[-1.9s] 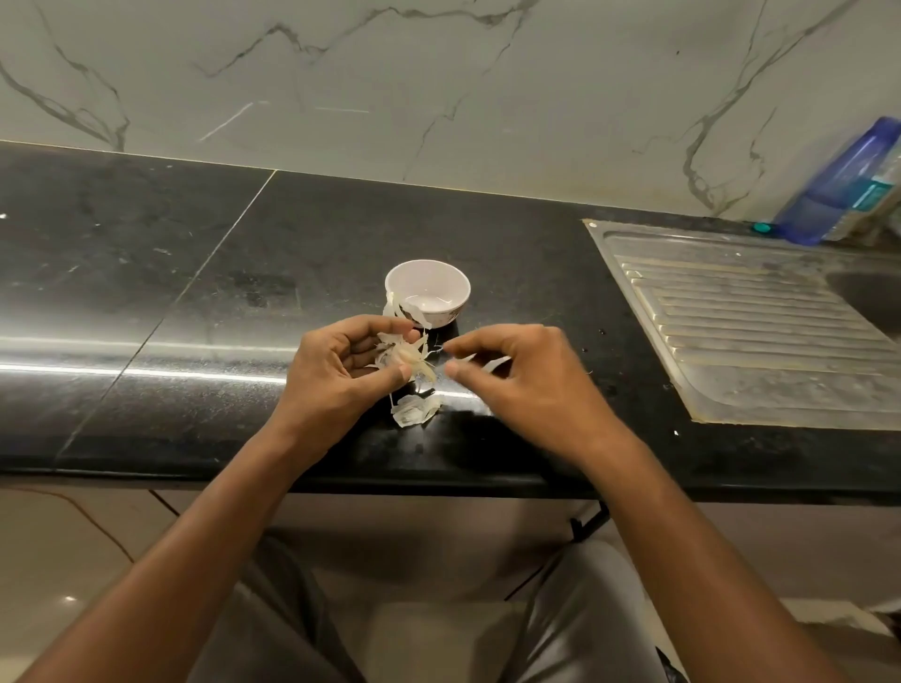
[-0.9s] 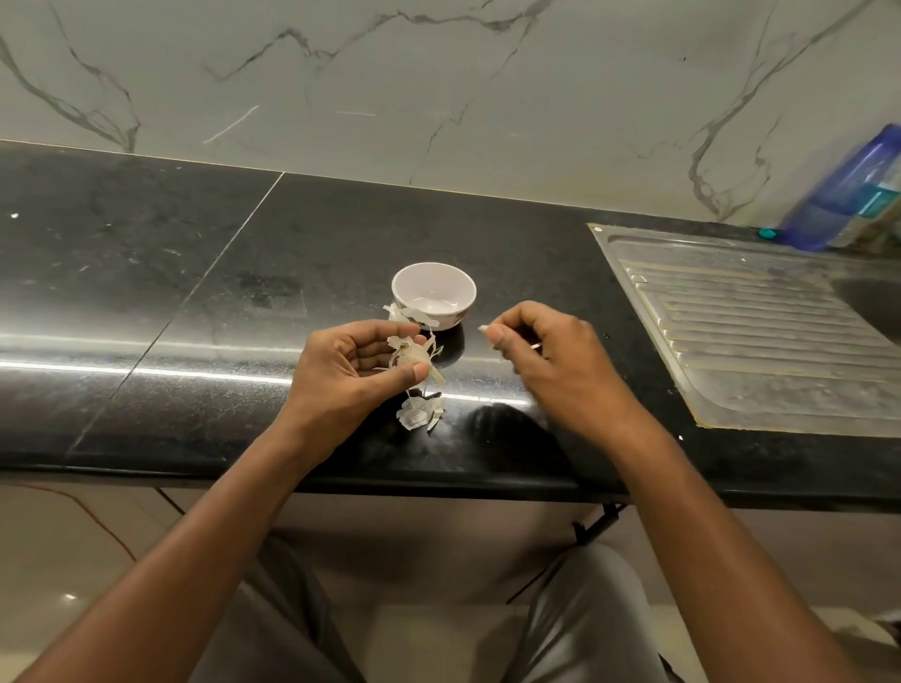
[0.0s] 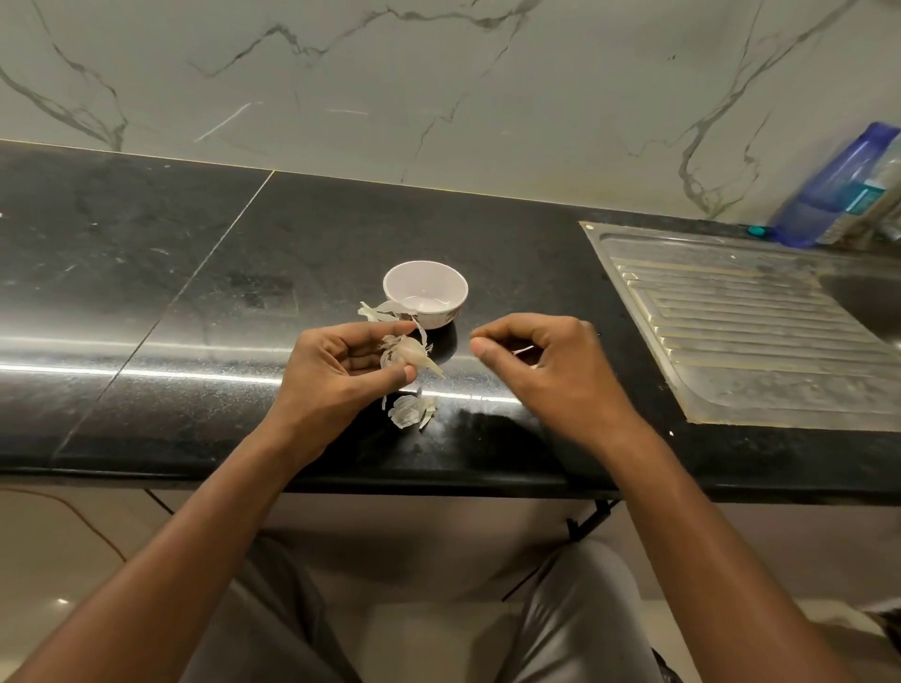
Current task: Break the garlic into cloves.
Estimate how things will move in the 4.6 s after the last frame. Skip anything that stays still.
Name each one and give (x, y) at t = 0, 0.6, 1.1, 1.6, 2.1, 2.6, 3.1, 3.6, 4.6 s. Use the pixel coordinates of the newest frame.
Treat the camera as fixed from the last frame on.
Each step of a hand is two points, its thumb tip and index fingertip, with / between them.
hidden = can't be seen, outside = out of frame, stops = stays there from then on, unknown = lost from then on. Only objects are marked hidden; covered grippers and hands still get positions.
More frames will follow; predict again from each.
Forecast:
garlic clove: hidden hidden (447, 324) (537, 367) hidden hidden hidden hidden hidden
left hand: (412, 375)/(411, 327) (412, 375)/(410, 339) (409, 372)/(404, 329) (405, 377)/(403, 326) (413, 381)/(410, 338) (403, 380)/(412, 345) (405, 381)/(412, 342) (404, 373)/(406, 339) (403, 364)/(403, 356)
right hand: (480, 343)/(474, 340) (420, 354)/(412, 353) (458, 323)/(453, 340) (538, 363)/(538, 355) (441, 366)/(438, 341) (428, 365)/(413, 343) (438, 342)/(424, 345) (526, 340)/(522, 336) (423, 367)/(412, 343)

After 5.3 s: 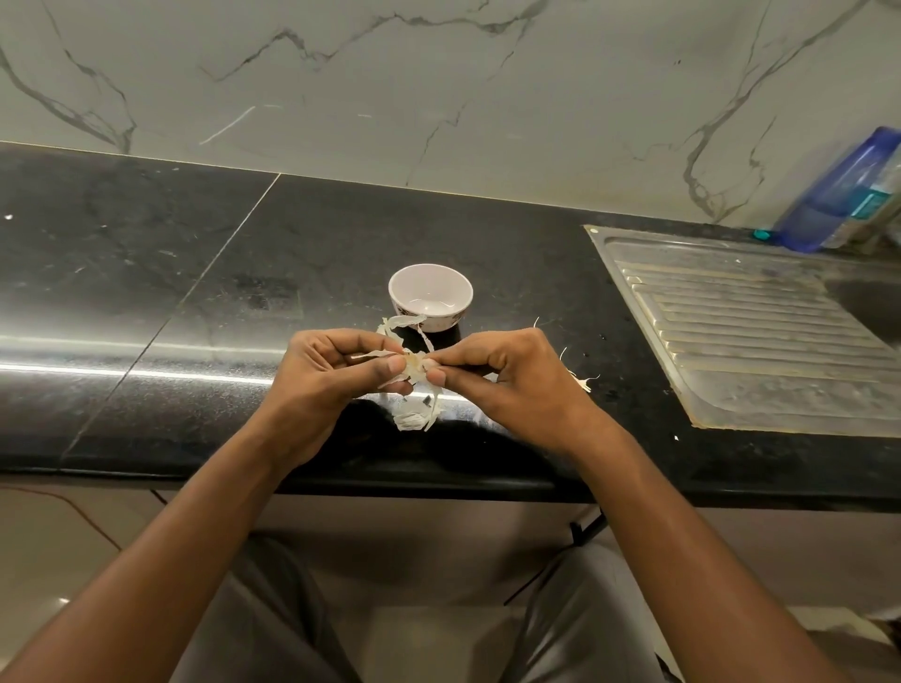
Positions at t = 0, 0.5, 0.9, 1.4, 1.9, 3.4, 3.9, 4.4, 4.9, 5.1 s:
garlic bulb with papery husk: (414, 366) (417, 356) (419, 356) (418, 358) (410, 345) (404, 345) (419, 335) (477, 313) (489, 299) (534, 291)
garlic clove: hidden hidden hidden hidden hidden hidden hidden (382, 325) (417, 347) (451, 365)
left hand: (398, 366)/(403, 358) (396, 359)/(403, 347) (396, 359)/(404, 347) (395, 360)/(403, 347) (403, 359)/(409, 330) (408, 365)/(407, 332) (398, 358)/(393, 317) (392, 330)/(383, 297) (422, 352)/(417, 345) (458, 369)/(452, 356)
right hand: (439, 375)/(426, 354) (538, 352)/(539, 338) (547, 362)/(538, 340) (514, 343)/(507, 318) (425, 358)/(421, 344) (425, 359)/(408, 336) (450, 338)/(439, 341) (494, 319)/(480, 338) (505, 313)/(491, 319) (550, 313)/(525, 323)

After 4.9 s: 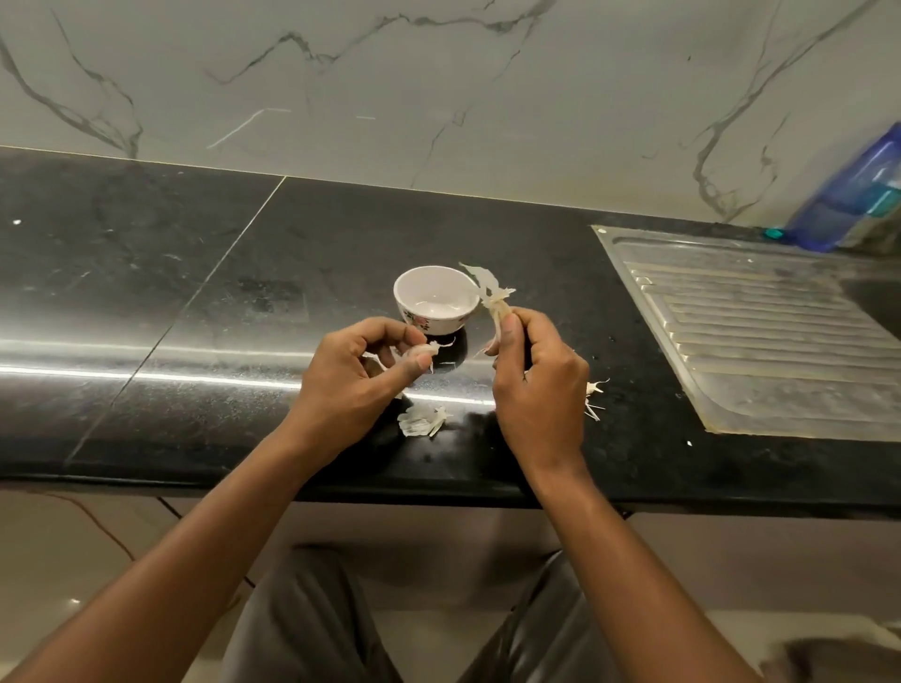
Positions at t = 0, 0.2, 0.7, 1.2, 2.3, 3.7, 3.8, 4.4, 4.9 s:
garlic bulb with papery husk: (496, 301) (542, 293) (580, 301) (493, 312) (465, 331) (458, 333) (462, 333) (463, 343) (441, 335)
garlic clove: (422, 351) (457, 369) (512, 371) hidden hidden hidden hidden hidden hidden
left hand: (428, 356)/(423, 349) (465, 373)/(459, 360) (512, 370)/(505, 356) (485, 333)/(484, 324) (453, 342)/(472, 346) (449, 353)/(462, 342) (453, 352)/(462, 342) (446, 352)/(471, 348) (421, 350)/(435, 346)
right hand: (513, 316)/(498, 322) (559, 315)/(533, 326) (593, 326)/(564, 337) (503, 333)/(490, 353) (467, 343)/(465, 354) (465, 349)/(471, 335) (464, 351)/(468, 343) (478, 352)/(474, 346) (515, 344)/(511, 351)

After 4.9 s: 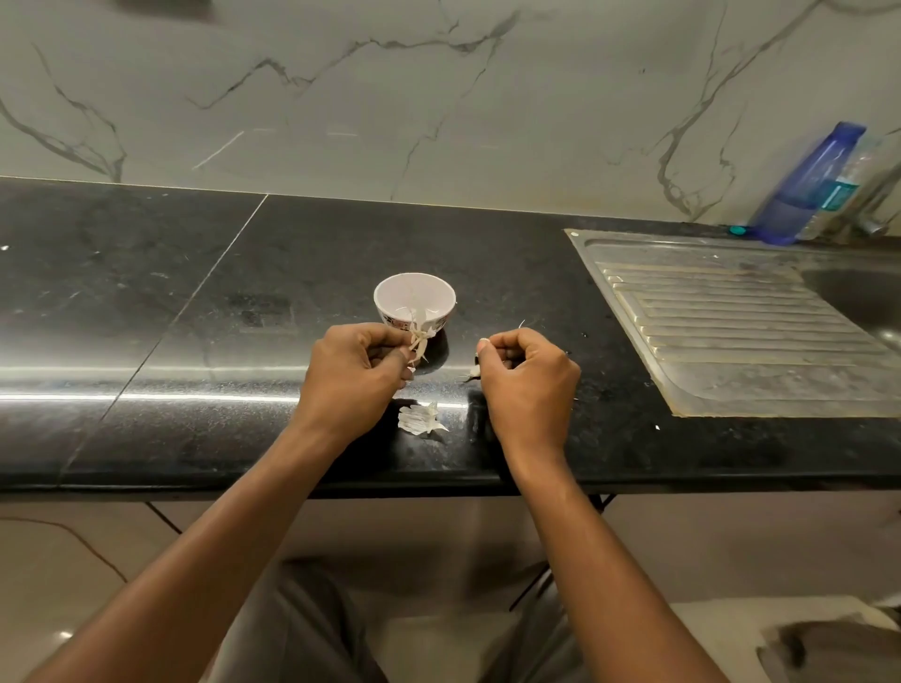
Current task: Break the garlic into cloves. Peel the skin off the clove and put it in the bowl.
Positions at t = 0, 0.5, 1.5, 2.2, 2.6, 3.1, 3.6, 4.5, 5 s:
garlic bulb with papery husk: (420, 337) (431, 337) (353, 321) (328, 321) (314, 320) stops
slim garlic clove: (474, 372) (477, 379) (481, 394) stops
small garlic clove: hidden hidden (497, 333) (515, 322) (508, 284) (484, 281) (483, 300) (485, 286) (478, 293)
left hand: (400, 351)/(413, 346) (418, 352)/(432, 347) (348, 345)/(353, 339) (339, 329)/(351, 317) (477, 298)/(482, 280) (473, 280)/(476, 273) (472, 297)/(476, 293) (477, 290)/(479, 287) (476, 293)/(471, 294)
right hand: (489, 342)/(486, 348) (448, 342)/(445, 354) (495, 336)/(496, 342) (511, 326)/(506, 336) (507, 292)/(509, 294) (490, 294)/(488, 288) (492, 312)/(486, 300) (493, 296)/(485, 289) (486, 303)/(478, 299)

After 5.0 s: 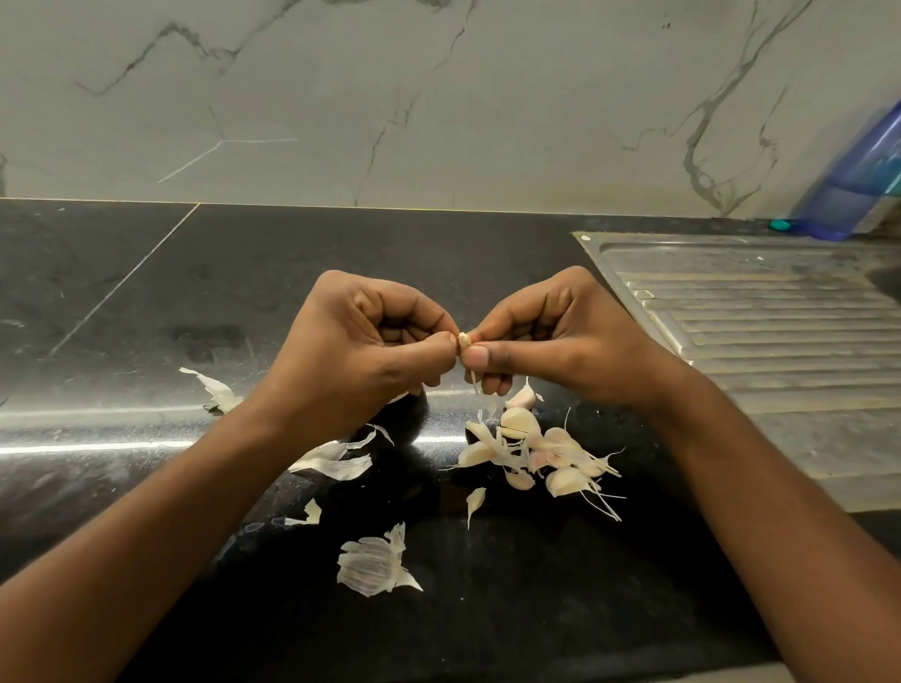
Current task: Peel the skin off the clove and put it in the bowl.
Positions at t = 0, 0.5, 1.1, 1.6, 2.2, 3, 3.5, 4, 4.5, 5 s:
small garlic clove: (465, 341) (467, 339) (468, 344) (467, 335) (463, 343) (464, 337) (468, 345) (464, 336) (459, 337) (477, 299)
left hand: (460, 343)/(453, 344) (463, 340)/(455, 342) (460, 344)/(454, 345) (450, 339)/(450, 347) (463, 344)/(453, 343) (445, 340)/(445, 344) (445, 345)/(454, 341) (444, 336)/(445, 338) (433, 336)/(440, 345) (451, 359)/(445, 363)
right hand: (477, 355)/(464, 348) (475, 356)/(471, 350) (475, 360)/(469, 359) (481, 344)/(464, 349) (473, 360)/(471, 360) (479, 346)/(459, 352) (481, 358)/(471, 365) (485, 341)/(475, 354) (483, 341)/(468, 350) (497, 310)/(481, 323)

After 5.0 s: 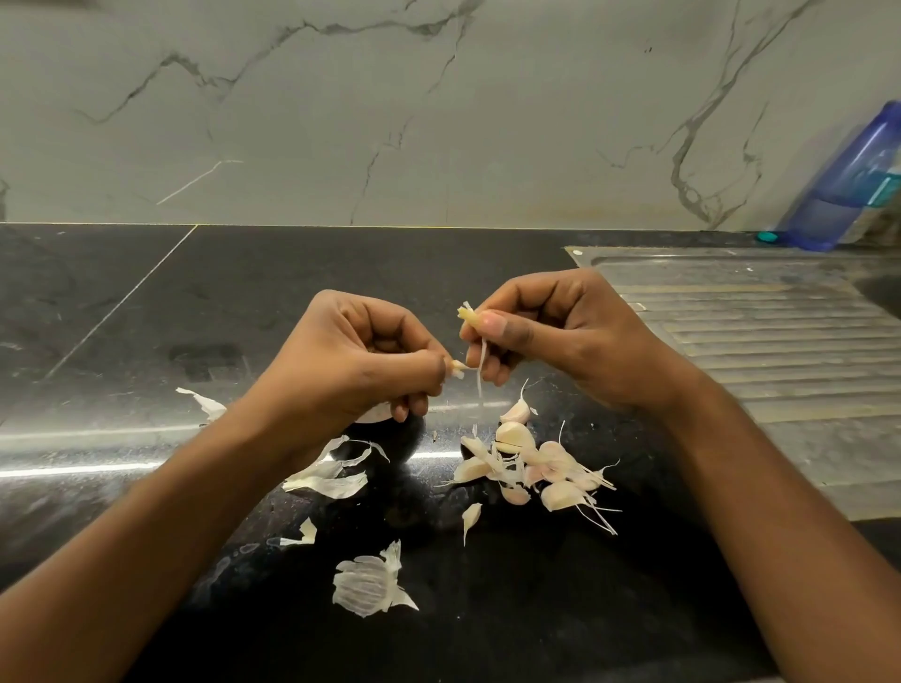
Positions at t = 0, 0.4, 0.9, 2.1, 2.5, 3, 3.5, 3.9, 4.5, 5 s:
small garlic clove: (469, 315) (466, 336) (461, 345) (463, 338) (459, 326) (449, 321) (450, 325) (454, 335) stops
left hand: (445, 375)/(438, 379) (436, 363)/(444, 345) (441, 345)/(445, 337) (451, 366)/(446, 337) (449, 358)/(446, 327) (441, 348)/(432, 315) (443, 342)/(438, 319) (441, 349)/(441, 330) stops
right hand: (489, 326)/(473, 338) (480, 355)/(473, 352) (477, 355)/(473, 349) (475, 334)/(481, 335) (478, 324)/(478, 325) (471, 344)/(472, 333) (469, 335)/(458, 327) (468, 338)/(461, 338) stops

